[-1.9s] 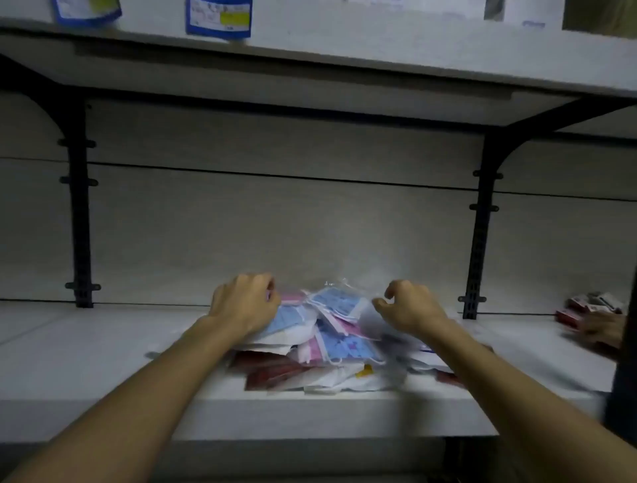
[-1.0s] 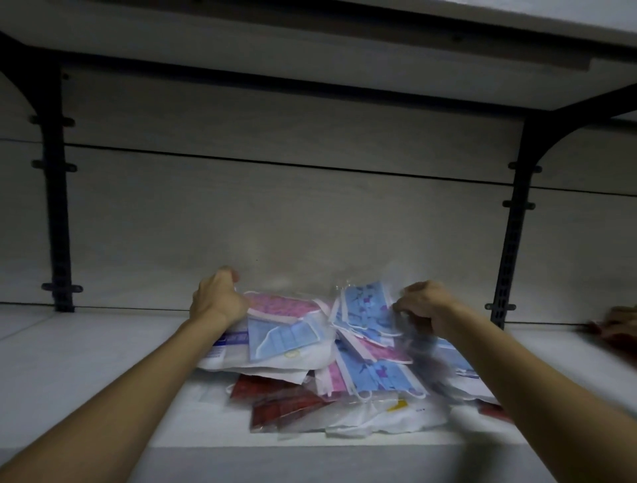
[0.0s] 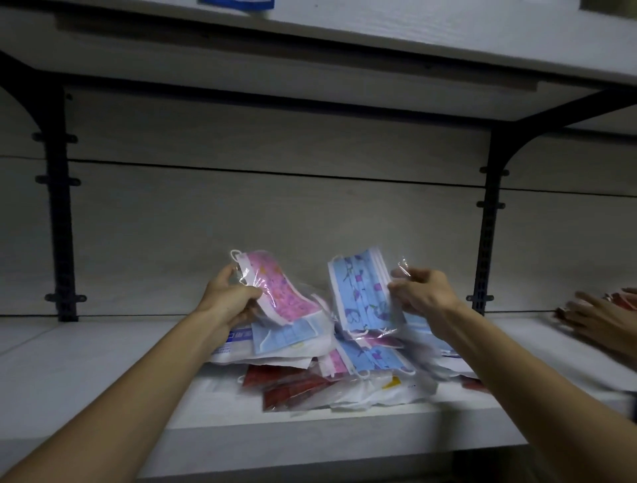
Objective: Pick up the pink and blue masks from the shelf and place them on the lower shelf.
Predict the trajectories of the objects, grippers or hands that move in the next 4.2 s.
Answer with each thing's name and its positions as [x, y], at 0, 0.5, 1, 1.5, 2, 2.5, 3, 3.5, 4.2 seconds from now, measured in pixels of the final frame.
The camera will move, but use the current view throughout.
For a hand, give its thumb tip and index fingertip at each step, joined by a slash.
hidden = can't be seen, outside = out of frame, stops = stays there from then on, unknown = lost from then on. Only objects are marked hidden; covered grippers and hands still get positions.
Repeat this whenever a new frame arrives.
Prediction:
pink patterned mask in clear bag: [276, 287] [261, 303] [86, 405] outside hidden outside outside outside outside
blue patterned mask in clear bag: [361, 292] [372, 298] [224, 360] outside outside outside outside outside outside
left hand: [258, 295]/[253, 269] [238, 301]/[237, 284] [24, 414]/[31, 381] unknown
right hand: [389, 285]/[391, 274] [401, 305]/[396, 296] [277, 353]/[267, 354] outside outside outside outside outside outside

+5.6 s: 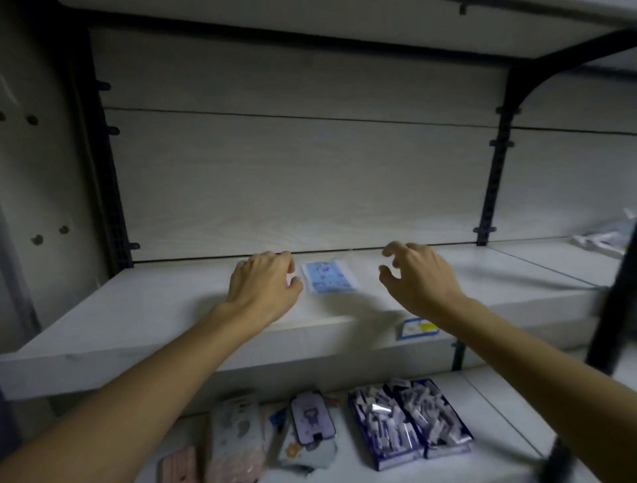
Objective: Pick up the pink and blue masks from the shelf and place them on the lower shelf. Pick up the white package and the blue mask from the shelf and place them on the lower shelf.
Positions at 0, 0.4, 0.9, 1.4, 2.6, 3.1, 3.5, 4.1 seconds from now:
white medical mask package with blue stripe: outside outside outside outside outside [633, 237] [631, 244] outside
left hand: [298, 270]/[291, 261] [413, 276]/[399, 265] outside outside outside/[630, 247] [629, 239]/[619, 241] [620, 238]/[604, 235] outside
right hand: [378, 260]/[382, 242] [509, 272]/[506, 254] outside outside outside outside outside outside

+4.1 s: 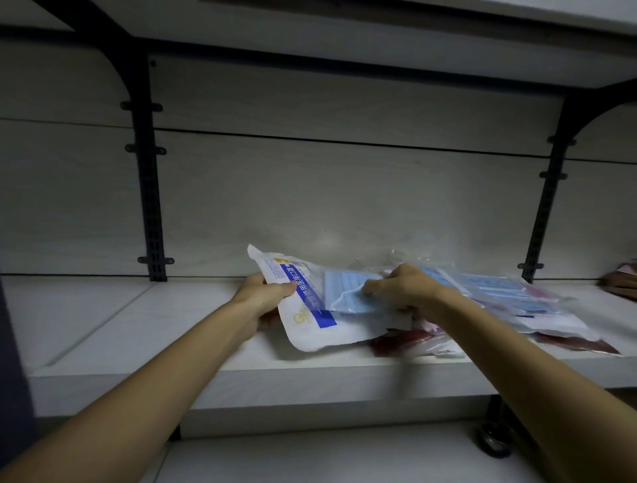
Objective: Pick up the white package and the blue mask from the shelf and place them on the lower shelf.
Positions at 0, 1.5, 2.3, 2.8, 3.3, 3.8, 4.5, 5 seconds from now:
white medical mask package with blue stripe: [318, 307] [164, 400] hidden outside outside outside outside outside
plain blue mask in clear bag: [353, 292] [276, 346] outside outside outside outside outside outside
left hand: [296, 283]/[294, 279] [136, 381]/[141, 347] unknown
right hand: [359, 290]/[381, 295] [309, 331]/[322, 339] outside outside outside outside outside outside

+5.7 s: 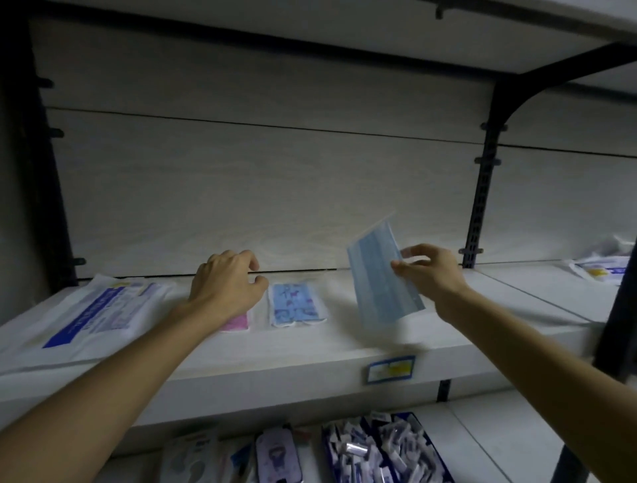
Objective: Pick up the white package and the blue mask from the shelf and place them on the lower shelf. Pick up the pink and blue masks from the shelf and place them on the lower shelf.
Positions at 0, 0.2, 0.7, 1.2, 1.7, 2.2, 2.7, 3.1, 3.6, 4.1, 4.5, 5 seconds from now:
plain blue mask in clear bag: [383, 276] [386, 286] [379, 295] stops
left hand: [262, 273]/[255, 262] [280, 272]/[269, 263] [299, 271]/[289, 262] [321, 261]/[314, 249] [442, 286]/[434, 272] outside outside outside outside outside outside outside
right hand: [389, 262]/[398, 254] [389, 273]/[395, 265] [386, 282]/[398, 273] [408, 256]/[416, 242] [525, 289]/[526, 267] outside outside outside outside outside outside outside

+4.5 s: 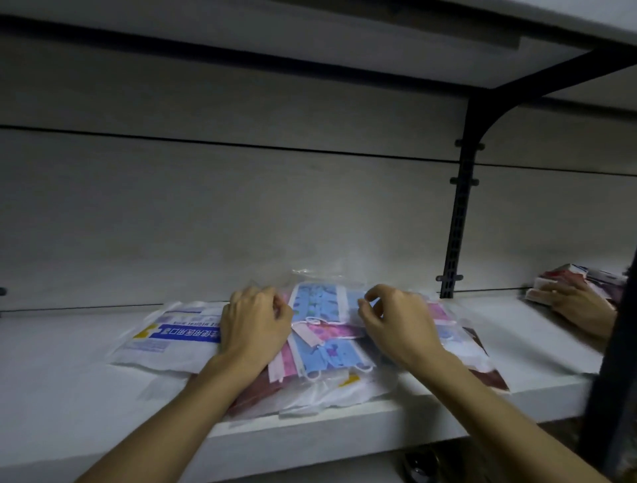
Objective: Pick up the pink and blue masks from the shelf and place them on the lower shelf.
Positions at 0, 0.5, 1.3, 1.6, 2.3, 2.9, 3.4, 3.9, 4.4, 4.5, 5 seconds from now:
pink patterned mask in clear bag: [328, 332] [328, 332] [319, 315] [324, 317] [306, 311] [33, 423] hidden hidden hidden hidden hidden
blue patterned mask in clear bag: [318, 303] [333, 307] [376, 325] [379, 328] [381, 307] [211, 348] outside hidden outside outside outside
left hand: [281, 301]/[279, 307] [279, 295]/[276, 301] [310, 300]/[291, 282] [312, 294]/[302, 306] [283, 300]/[272, 313] outside unknown
right hand: [357, 294]/[365, 294] [357, 312]/[365, 313] [394, 297]/[410, 310] [401, 314]/[412, 320] [423, 299]/[418, 294] [253, 344]/[250, 340] outside unknown

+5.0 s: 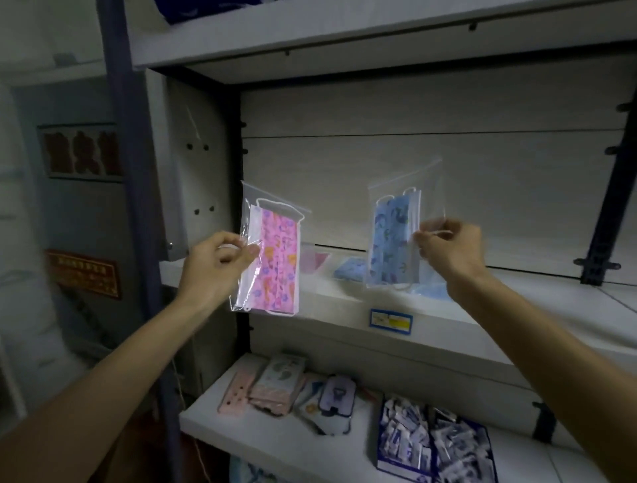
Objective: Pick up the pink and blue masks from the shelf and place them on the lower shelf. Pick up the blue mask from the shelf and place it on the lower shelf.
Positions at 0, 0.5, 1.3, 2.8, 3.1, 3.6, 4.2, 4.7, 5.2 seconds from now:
pink patterned mask in clear bag: [272, 260] [284, 228] [302, 236] [305, 263] [305, 263] hidden hidden hidden hidden
blue patterned mask in clear bag: [394, 240] [367, 238] [346, 267] [346, 267] [346, 267] hidden hidden hidden hidden
left hand: [260, 244]/[249, 246] [269, 215]/[262, 214] [293, 221]/[287, 223] [376, 252]/[374, 247] [517, 299]/[510, 295] outside outside outside outside
right hand: [416, 235]/[418, 229] [384, 232]/[386, 229] [369, 247]/[387, 243] [445, 264]/[461, 261] outside outside unknown

